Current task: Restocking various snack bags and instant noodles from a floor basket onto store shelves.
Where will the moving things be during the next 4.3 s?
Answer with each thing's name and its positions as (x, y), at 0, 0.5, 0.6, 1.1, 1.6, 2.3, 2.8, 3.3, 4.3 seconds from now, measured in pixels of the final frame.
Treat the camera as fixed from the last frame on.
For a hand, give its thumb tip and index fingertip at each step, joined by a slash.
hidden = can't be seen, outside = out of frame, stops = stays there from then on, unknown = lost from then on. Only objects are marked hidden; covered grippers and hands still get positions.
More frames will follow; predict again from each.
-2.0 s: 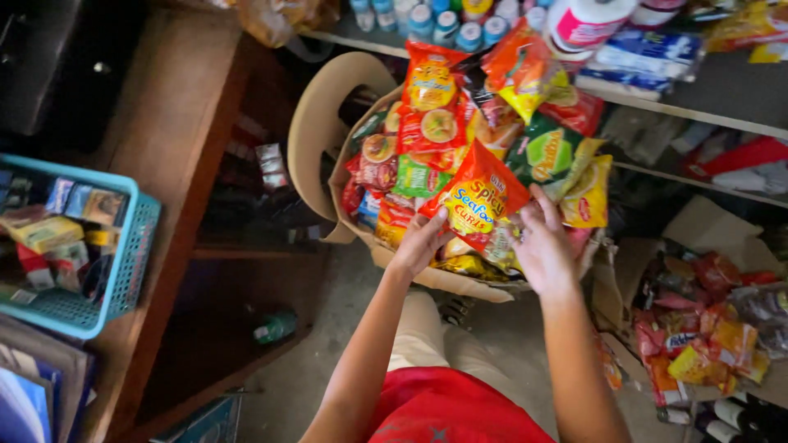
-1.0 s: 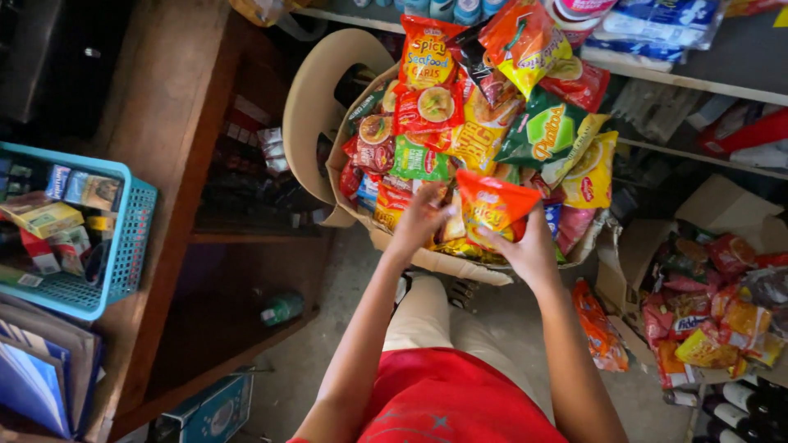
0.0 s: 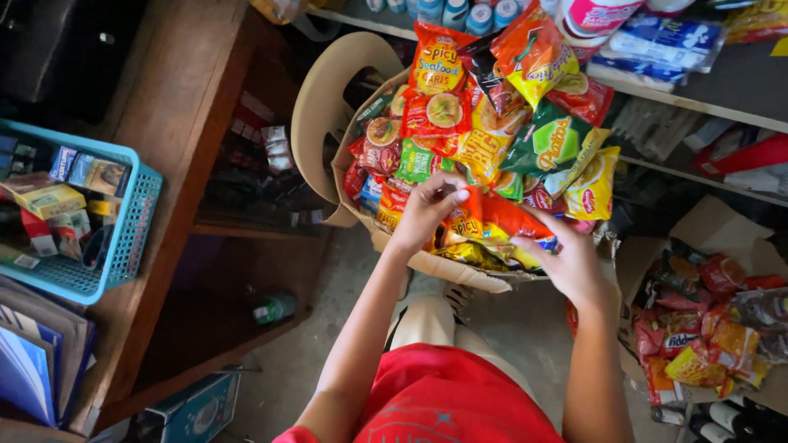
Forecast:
orange Spicy Seafood Curls bag: (490, 219) (453, 187) (430, 178) (481, 213) (492, 213) (451, 148) outside outside outside
left hand: (467, 195)/(467, 190) (406, 167)/(411, 169) (397, 167)/(403, 165) (432, 186)/(444, 178) (448, 215)/(452, 217) (431, 163)/(431, 160) outside outside (439, 143)/(439, 75)
right hand: (515, 239)/(525, 208) (587, 213)/(575, 210) (589, 218)/(579, 215) (529, 219)/(524, 213) (540, 220)/(536, 220) (505, 192)/(527, 165) (387, 11)/outside outside (426, 68)/(421, 32)

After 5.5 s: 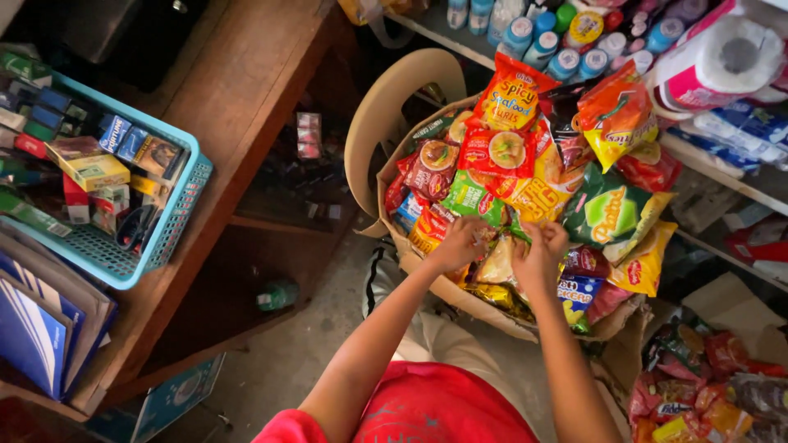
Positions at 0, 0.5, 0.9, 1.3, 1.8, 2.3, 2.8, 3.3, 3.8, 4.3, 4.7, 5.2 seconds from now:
yellow Xtra Big noodle pack: (542, 191) (542, 191) (504, 236) (477, 137) outside outside outside stops
green noodle pack: (474, 199) (474, 199) (474, 199) (474, 199) (474, 199) (474, 199) (474, 199) (474, 199) (474, 199) (459, 205) (457, 190) outside
left hand: (485, 248)/(486, 220) (483, 249)/(484, 226) (485, 224)/(486, 218) (459, 151)/(461, 126) outside outside (434, 70)/(425, 40) (464, 218)/(460, 192) (466, 247)/(467, 220) (442, 205)/(447, 205) (441, 191)/(445, 169) (444, 85)/(453, 34)
right hand: (522, 245)/(525, 223) (528, 242)/(529, 226) (507, 270)/(495, 263) (517, 206)/(520, 179) outside outside (465, 56)/(484, 12) (488, 224)/(497, 200) (472, 237)/(471, 216) (470, 238)/(462, 227) (476, 227)/(473, 207) (534, 15)/outside

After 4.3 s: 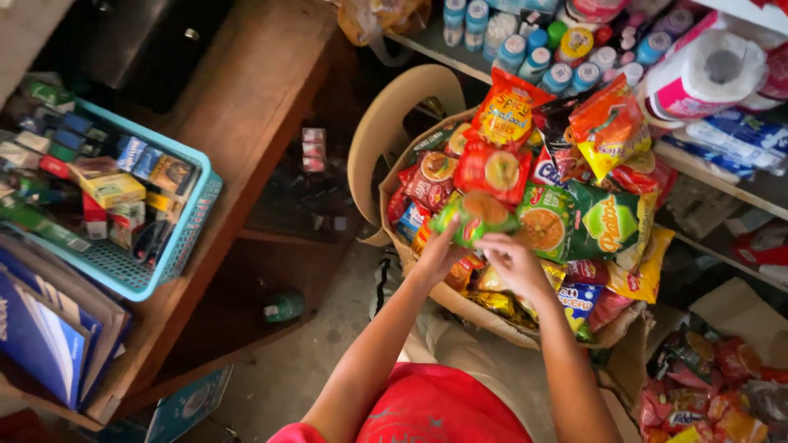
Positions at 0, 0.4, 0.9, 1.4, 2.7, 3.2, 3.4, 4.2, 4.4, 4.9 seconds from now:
green noodle pack: (475, 218) (475, 203) (538, 0) outside hidden hidden hidden outside stops
bright red noodle pack: (494, 170) (494, 170) (494, 170) (494, 170) (494, 170) (471, 170) (481, 168) outside outside outside
left hand: (457, 218)/(461, 217) (458, 204)/(460, 181) (460, 99)/(468, 49) (455, 27)/outside (459, 227)/(451, 192) (470, 184)/(463, 179) (470, 164)/(463, 156) (519, 23)/outside (521, 31)/outside (460, 159)/(474, 147)
right hand: (487, 250)/(478, 239) (493, 239)/(489, 219) (550, 28)/outside outside (484, 217)/(475, 194) (482, 220)/(485, 198) (494, 205)/(516, 181) outside outside (509, 138)/(526, 108)

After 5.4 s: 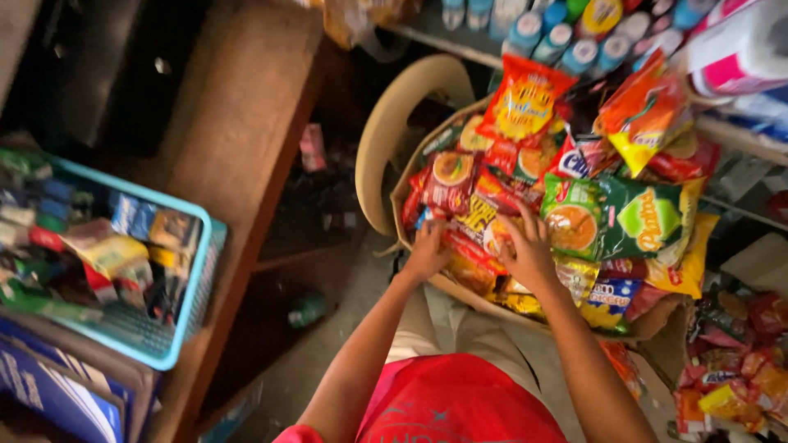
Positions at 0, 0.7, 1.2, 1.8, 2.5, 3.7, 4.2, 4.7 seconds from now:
dark red Xtra Big noodle pack: (489, 224) (511, 228) (693, 209) outside outside stops
maroon noodle pack: (449, 180) (449, 180) hidden hidden hidden (447, 240) (692, 216) outside
left hand: (450, 252)/(452, 222) (498, 232)/(482, 225) (651, 157)/(635, 116) (778, 143)/outside (537, 229)/(542, 183) (434, 236)/(438, 226) (609, 190)/(611, 165) outside
right hand: (501, 244)/(500, 216) (516, 242)/(525, 219) (676, 216)/(739, 158) outside (750, 165)/outside (465, 246)/(469, 223) (672, 206)/(670, 175) outside

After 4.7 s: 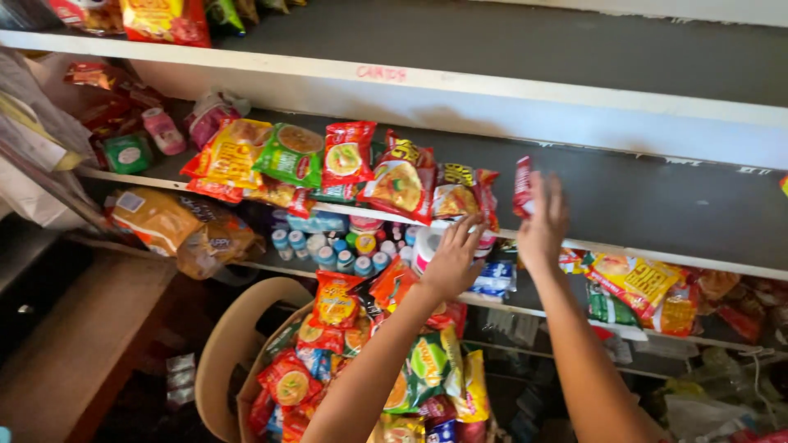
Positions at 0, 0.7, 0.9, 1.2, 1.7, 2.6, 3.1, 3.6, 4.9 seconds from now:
maroon noodle pack: (526, 187) (518, 208) (520, 211) (457, 217) stops
orange and yellow Potato Fries bag: (394, 285) (394, 285) (394, 285) (394, 285) (394, 285) (293, 319) (240, 222) (282, 5) (341, 5)
left hand: (482, 263)/(485, 222) (465, 260)/(469, 220) (470, 259)/(473, 219) (464, 296)/(464, 252) (361, 368)/(355, 334) (297, 317)/(298, 316) (245, 221)/(240, 204) (269, 60)/(291, 72) (356, 94)/(354, 68)
right hand: (530, 220)/(540, 176) (493, 227)/(491, 204) (501, 224)/(506, 197) (507, 216)/(517, 187) (389, 303)/(392, 277) (349, 369)/(343, 361) (269, 253)/(296, 194) (261, 41)/outside (363, 6)/outside

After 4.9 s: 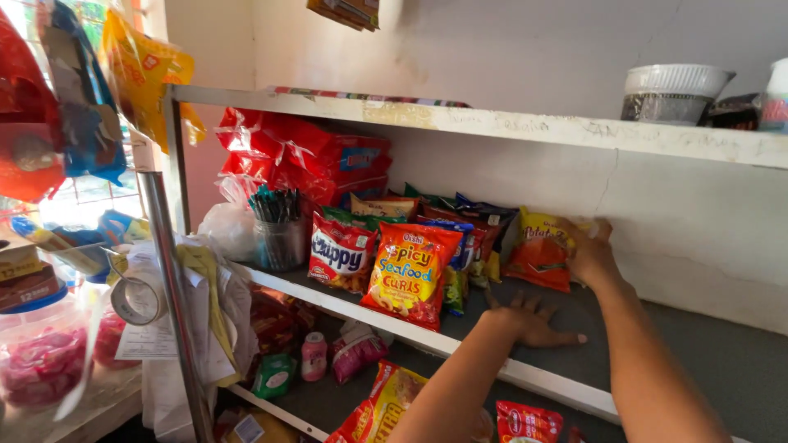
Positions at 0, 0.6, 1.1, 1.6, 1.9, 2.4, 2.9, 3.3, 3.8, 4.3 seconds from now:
orange and yellow Potato Fries bag: (545, 249) (540, 249) (538, 250) (578, 234) stops
black Piattos bag: outside outside outside outside outside outside outside outside outside (732, 250)
left hand: (583, 345)/(556, 306) (579, 344)/(554, 302) (578, 340)/(542, 298) (557, 297)/(546, 269) outside outside outside outside outside/(523, 403) (599, 324)/(554, 290)
right hand: (570, 255)/(560, 220) (555, 267)/(531, 244) (565, 276)/(540, 240) (643, 271)/(630, 243) outside outside outside outside outside (728, 267)/outside

